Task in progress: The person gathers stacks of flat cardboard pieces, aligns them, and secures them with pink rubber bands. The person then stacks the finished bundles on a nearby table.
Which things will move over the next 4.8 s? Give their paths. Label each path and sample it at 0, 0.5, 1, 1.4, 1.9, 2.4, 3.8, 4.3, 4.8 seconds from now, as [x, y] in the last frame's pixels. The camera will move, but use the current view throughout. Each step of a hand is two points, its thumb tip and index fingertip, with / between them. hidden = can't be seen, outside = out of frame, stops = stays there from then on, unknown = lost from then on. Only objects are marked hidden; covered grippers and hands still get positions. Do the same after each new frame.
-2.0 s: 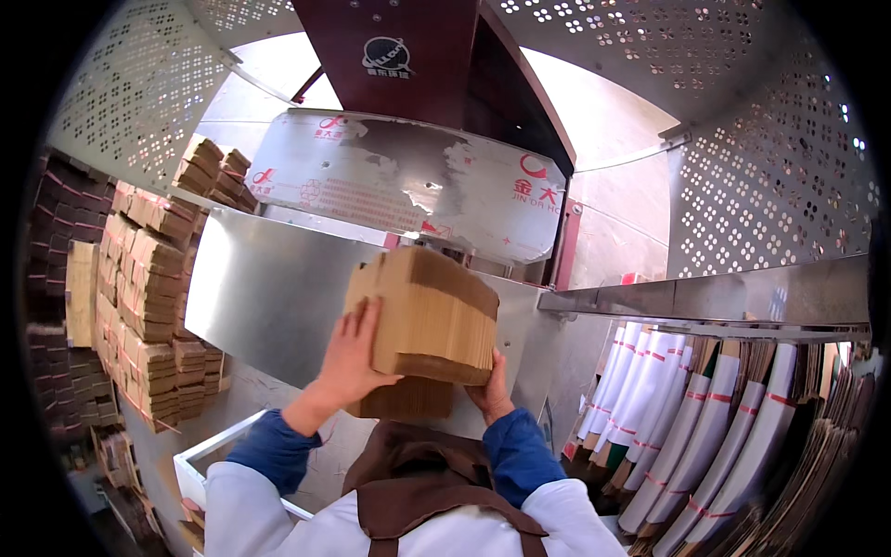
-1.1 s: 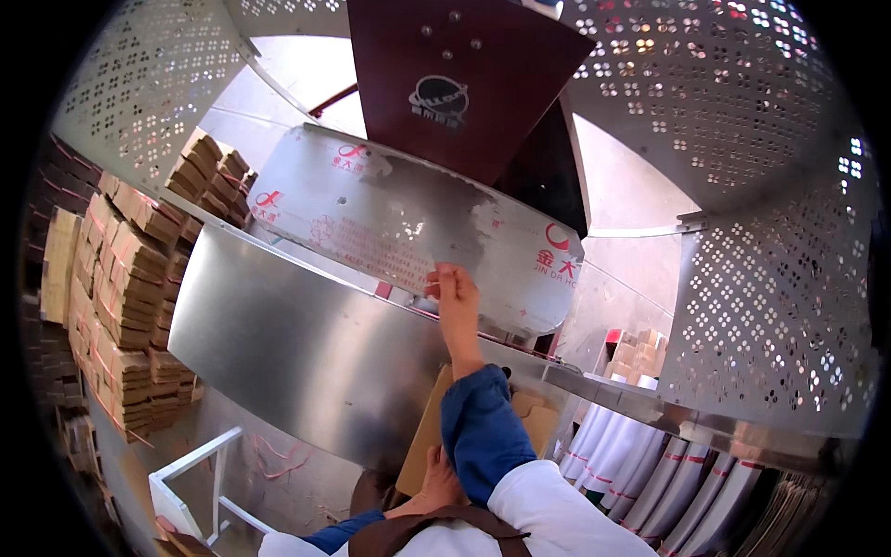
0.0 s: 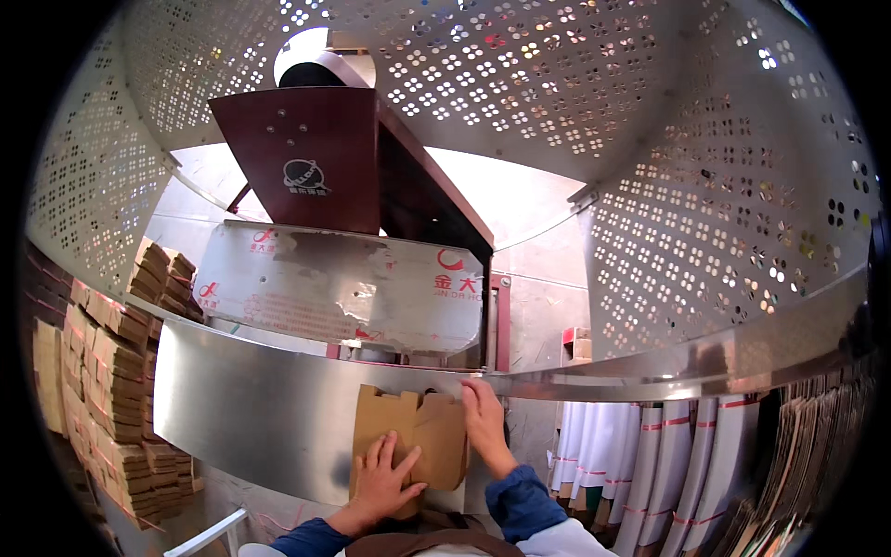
stack of flat brown cardboard pieces: [411, 443] [412, 461] [413, 450] [422, 453] [394, 445] [447, 430] [448, 373] [453, 368] [456, 368]
left hand: [425, 488]/[417, 454] [423, 509]/[415, 474] [398, 499]/[412, 483] [419, 507]/[422, 484] [372, 497]/[364, 459] [408, 469]/[395, 426] [416, 412]/[397, 368] [418, 405]/[400, 363] [420, 404]/[405, 359]
right hand: [468, 389]/[467, 382] [471, 449]/[461, 450] [464, 442]/[459, 444] [462, 430]/[458, 432] [443, 456]/[452, 441] [508, 441]/[509, 427] [461, 430]/[476, 427] [465, 427]/[480, 419] [463, 425]/[479, 415]

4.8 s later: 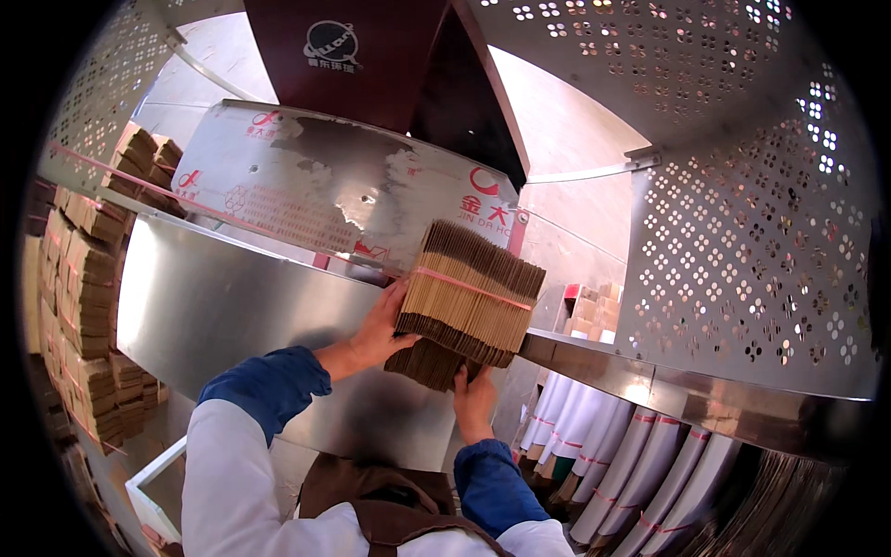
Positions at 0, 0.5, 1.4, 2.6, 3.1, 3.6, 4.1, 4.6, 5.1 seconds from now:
stack of flat brown cardboard pieces: [466, 302] [464, 300] [452, 308] [425, 341] [426, 343] [428, 341] [433, 341] [438, 343] [441, 346]
left hand: [416, 339]/[409, 281] [419, 340]/[406, 284] [411, 346]/[398, 292] [370, 325]/[363, 295] [382, 331]/[370, 307] [386, 330]/[376, 299] [395, 327]/[393, 290] [407, 325]/[400, 295] [403, 327]/[391, 308]
right hand: [460, 369]/[479, 361] [455, 368]/[472, 369] [458, 369]/[471, 369] [464, 358]/[485, 346] [468, 361]/[489, 358] [468, 362]/[490, 358] [474, 367]/[492, 367] [477, 372]/[495, 372] [483, 371]/[492, 376]

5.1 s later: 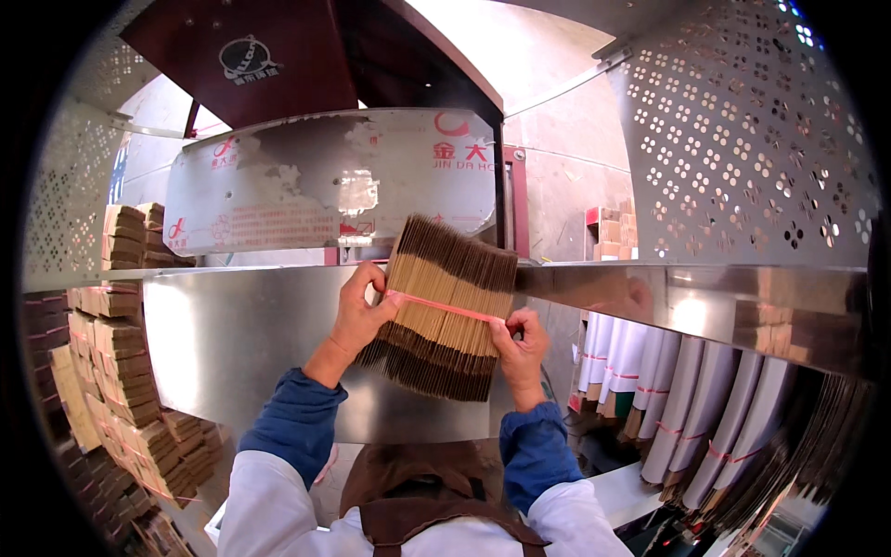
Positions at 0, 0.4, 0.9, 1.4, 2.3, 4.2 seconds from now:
stack of flat brown cardboard pieces: [443, 306] [389, 342] [254, 400] [182, 434] [172, 428] [207, 364]
left hand: [398, 297]/[381, 282] [319, 322]/[338, 308] [254, 400]/[246, 369] [212, 430]/[197, 395] [205, 418]/[195, 398] [241, 374]/[242, 351]
right hand: [496, 322]/[508, 326] [438, 347]/[449, 309] [340, 377]/[345, 335] [256, 387]/[251, 354] [249, 385]/[254, 365] [278, 316]/[290, 280]

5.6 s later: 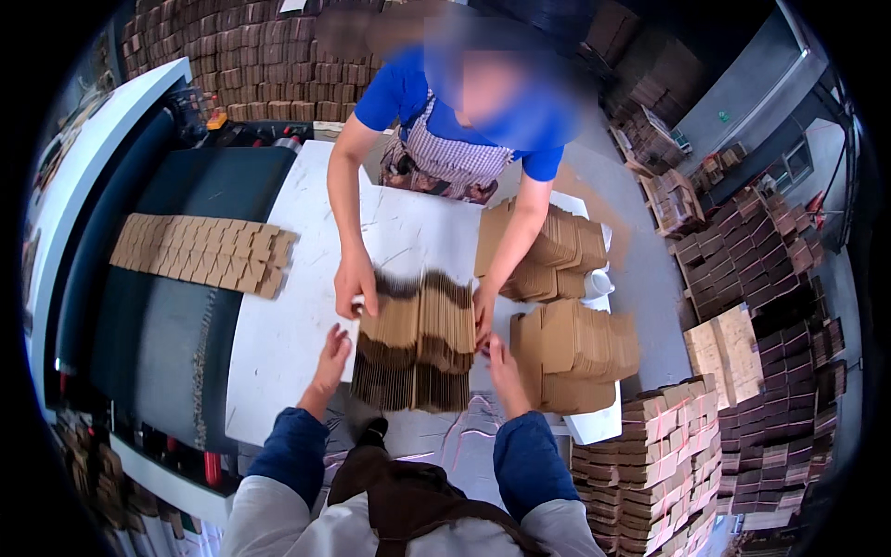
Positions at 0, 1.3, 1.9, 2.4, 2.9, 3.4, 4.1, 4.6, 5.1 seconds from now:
stack of flat brown cardboard pieces: [415, 341] [331, 444] outside outside outside outside outside outside outside
left hand: [348, 339]/[340, 325] [370, 522]/[270, 519] outside outside outside outside outside outside outside
right hand: [493, 340]/[496, 330] [350, 390]/[330, 374] outside outside outside outside outside outside outside

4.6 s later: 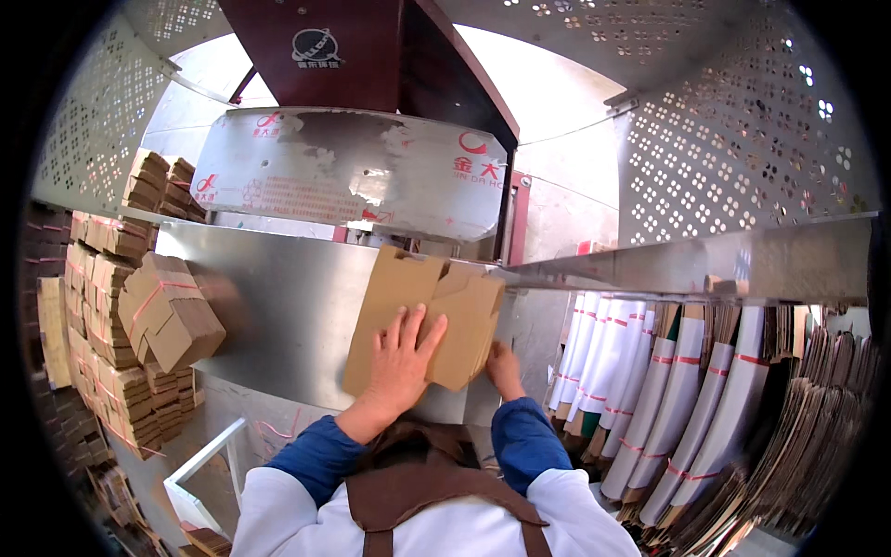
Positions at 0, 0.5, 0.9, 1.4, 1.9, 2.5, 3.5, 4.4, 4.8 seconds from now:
stack of flat brown cardboard pieces: [425, 320] [445, 319] [450, 320] [458, 340] [434, 328] [408, 326] [454, 291] [464, 253] [467, 245]
left hand: [420, 363]/[439, 321] [434, 373]/[421, 332] [434, 377]/[430, 351] [432, 410]/[431, 382] [441, 386]/[441, 343] [394, 379]/[380, 322] [408, 326]/[389, 274] [419, 290]/[397, 246] [423, 286]/[404, 242]
right hand: [487, 344]/[490, 345] [294, 187]/[301, 184] [337, 183]/[340, 183] [357, 186]/[361, 187] [526, 323]/[519, 321] [485, 314]/[477, 320] [462, 343]/[485, 334] [474, 318]/[493, 308] [474, 316]/[493, 306]

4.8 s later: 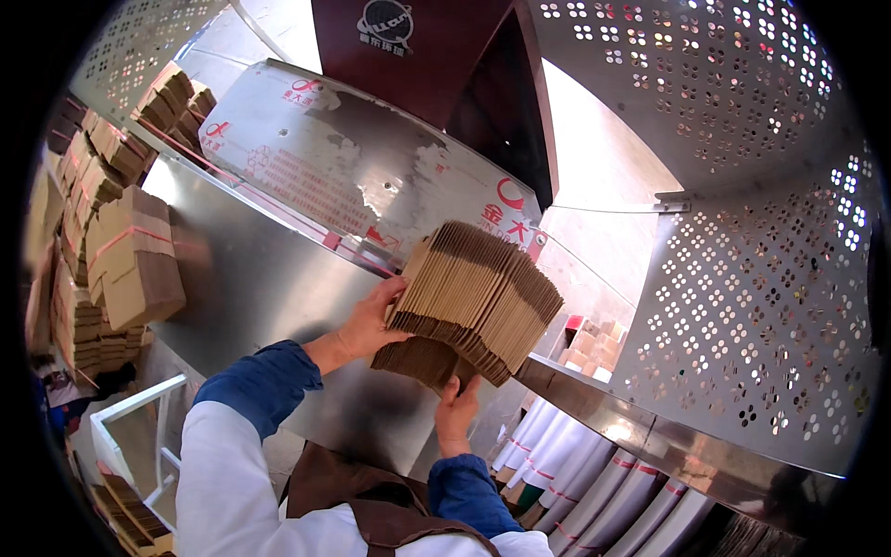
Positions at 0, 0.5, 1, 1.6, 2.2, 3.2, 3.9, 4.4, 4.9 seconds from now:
stack of flat brown cardboard pieces: [471, 304] [466, 304] [464, 301] [474, 307] [476, 311] [373, 446] [383, 393] [434, 388] [382, 379]
left hand: [411, 334]/[405, 280] [412, 336]/[411, 282] [412, 333]/[407, 281] [408, 333]/[406, 279] [407, 326]/[404, 273] [351, 396]/[357, 357] [331, 368]/[349, 308] [409, 359]/[429, 315] [285, 324]/[300, 274]
right hand: [453, 379]/[475, 372] [453, 376]/[477, 369] [453, 375]/[474, 370] [450, 377]/[464, 372] [450, 373]/[473, 366] [421, 413]/[421, 397] [450, 401]/[441, 389] [450, 414]/[427, 402] [384, 427]/[385, 420]

